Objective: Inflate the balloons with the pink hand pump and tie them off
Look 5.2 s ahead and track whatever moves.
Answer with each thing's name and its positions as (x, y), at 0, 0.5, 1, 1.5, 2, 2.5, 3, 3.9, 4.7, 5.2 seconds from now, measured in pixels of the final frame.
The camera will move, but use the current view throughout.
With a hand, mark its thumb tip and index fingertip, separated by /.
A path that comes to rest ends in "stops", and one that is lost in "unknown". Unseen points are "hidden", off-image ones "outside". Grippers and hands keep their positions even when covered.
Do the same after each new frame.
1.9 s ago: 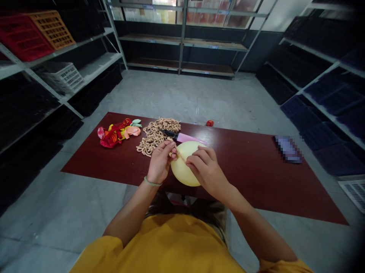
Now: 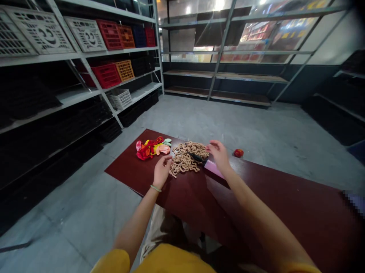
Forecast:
peach balloon: (164, 149) (160, 150) (181, 162) (207, 175) (178, 157) (184, 157) (188, 158) (178, 140) (165, 139) (170, 140)
pink hand pump: (213, 168) (213, 168) (213, 168) (213, 168) (219, 177) (216, 190) (214, 188) (213, 192) (218, 200) (210, 193)
left hand: (172, 160)/(172, 157) (157, 159)/(158, 158) (179, 163)/(183, 162) (204, 179)/(205, 187) (181, 157)/(183, 154) (189, 155)/(189, 153) (192, 155)/(195, 158) (189, 150)/(191, 155) (173, 143)/(177, 149) (177, 147)/(183, 154)
right hand: (209, 145)/(210, 142) (165, 151)/(163, 150) (186, 154)/(179, 154) (214, 171)/(210, 163) (224, 191)/(221, 172) (225, 209)/(217, 189) (219, 205)/(216, 184) (213, 206)/(215, 189) (223, 214)/(223, 196) (215, 207)/(216, 190)

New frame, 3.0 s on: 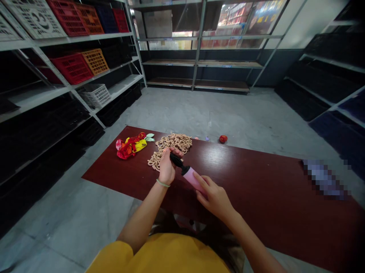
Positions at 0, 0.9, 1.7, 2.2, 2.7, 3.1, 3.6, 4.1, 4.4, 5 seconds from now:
peach balloon: (166, 151) (154, 134) (141, 135) (145, 135) (157, 135) (137, 131) (154, 142) (139, 141) (152, 142) (142, 138)
pink hand pump: (193, 177) (192, 180) (198, 186) (190, 182) (187, 175) (196, 187) (187, 182) (186, 182) (185, 180) (196, 184)
left hand: (169, 148)/(173, 150) (167, 143)/(169, 148) (149, 138)/(154, 144) (154, 142)/(161, 148) (165, 147)/(171, 153) (148, 138)/(155, 144) (160, 146)/(166, 152) (151, 148)/(158, 153) (159, 151)/(167, 157) (154, 146)/(161, 151)
right hand: (200, 191)/(195, 172) (194, 193)/(195, 176) (203, 199)/(204, 182) (195, 193)/(196, 177) (190, 185)/(192, 173) (201, 196)/(202, 184) (192, 191)/(192, 179) (191, 190)/(193, 179) (190, 191)/(191, 178) (201, 193)/(202, 181)

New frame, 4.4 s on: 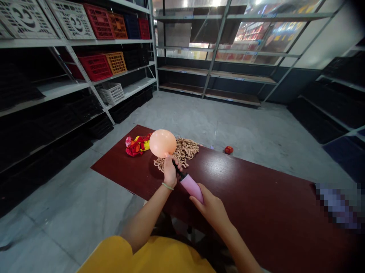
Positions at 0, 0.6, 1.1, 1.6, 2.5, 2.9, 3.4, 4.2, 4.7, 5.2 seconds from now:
peach balloon: (163, 143) (154, 138) (155, 138) (159, 140) (156, 139) (157, 135) (149, 141) (155, 139) (175, 134) (196, 140)
pink hand pump: (190, 185) (201, 191) (199, 188) (198, 189) (198, 188) (197, 188) (197, 189) (216, 180) (202, 169) (191, 161)
left hand: (168, 153)/(174, 159) (164, 147)/(170, 152) (164, 145)/(170, 151) (170, 147)/(175, 153) (167, 148)/(174, 154) (167, 147)/(173, 153) (161, 146)/(167, 151) (164, 147)/(169, 152) (174, 156)/(175, 162) (185, 161)/(185, 169)
right hand: (193, 196)/(196, 184) (204, 201)/(206, 188) (202, 200)/(204, 185) (201, 198)/(204, 186) (200, 197)/(202, 185) (201, 200)/(201, 186) (200, 199)/(201, 185) (218, 191)/(222, 179) (206, 178)/(208, 166) (211, 175)/(212, 164)

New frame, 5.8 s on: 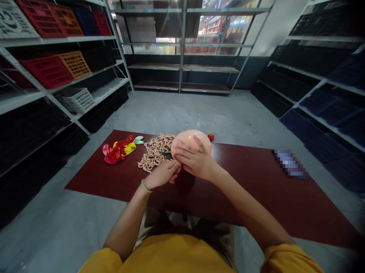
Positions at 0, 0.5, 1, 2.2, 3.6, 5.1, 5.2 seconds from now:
peach balloon: (192, 148) (197, 160) (180, 189) (169, 167) (180, 178) (186, 153) (186, 155)
short beige balloon tie: hidden hidden hidden hidden (172, 144) (175, 159) (178, 159)
left hand: (181, 162)/(178, 173) (177, 160)/(172, 171) (175, 170)/(176, 152) (154, 158)/(156, 161) (172, 159)/(174, 160) (175, 153)/(175, 155) (176, 154)/(175, 156)
right hand: (183, 161)/(174, 157) (183, 160)/(178, 161) (174, 162)/(172, 168) unknown

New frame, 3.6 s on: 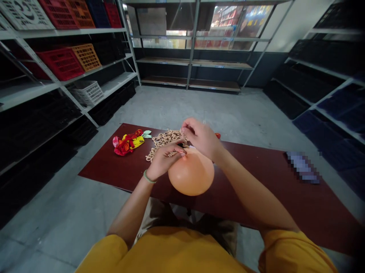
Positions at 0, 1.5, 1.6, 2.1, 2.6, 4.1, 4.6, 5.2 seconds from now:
peach balloon: (191, 172) (197, 148) (196, 151) (186, 134) (191, 187) (188, 177) (193, 188) (202, 187)
short beige balloon tie: (184, 139) (185, 153) (188, 154) (201, 152) (196, 155) (188, 153) (191, 157) (195, 157)
left hand: (183, 153)/(185, 155) (186, 148)/(185, 150) (187, 149)/(185, 151) (189, 162)/(193, 160) (190, 171)/(199, 169) (179, 154)/(178, 155) (184, 156)/(188, 155) (187, 156)/(186, 159)
right hand: (183, 130)/(182, 132) (189, 159)/(188, 161) (192, 158)/(192, 161) (203, 150)/(205, 151) (197, 156)/(198, 156) (198, 153)/(196, 154) (197, 156)/(194, 156) (200, 155)/(202, 155)

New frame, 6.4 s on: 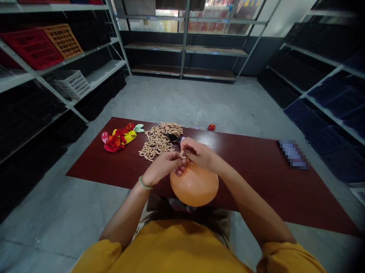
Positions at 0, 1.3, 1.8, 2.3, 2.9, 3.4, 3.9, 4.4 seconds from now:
peach balloon: (194, 181) (193, 156) (190, 165) (189, 155) (189, 156) (194, 160) stops
short beige balloon tie: (183, 155) (179, 155) (178, 156) (177, 151) (179, 150) (178, 152) (174, 147) (174, 146)
left hand: (188, 160)/(186, 164) (183, 154)/(182, 158) (184, 157)/(183, 158) (180, 150)/(181, 149) (180, 148)/(180, 146) (180, 148)/(180, 147) (177, 145)/(176, 144) (175, 142)/(174, 141)
right hand: (184, 153)/(183, 154) (186, 157)/(186, 161) (186, 156)/(185, 158) (186, 153)/(185, 155) (185, 149)/(184, 151) (187, 151)/(187, 153) (187, 155)/(187, 159) (185, 162)/(182, 164)

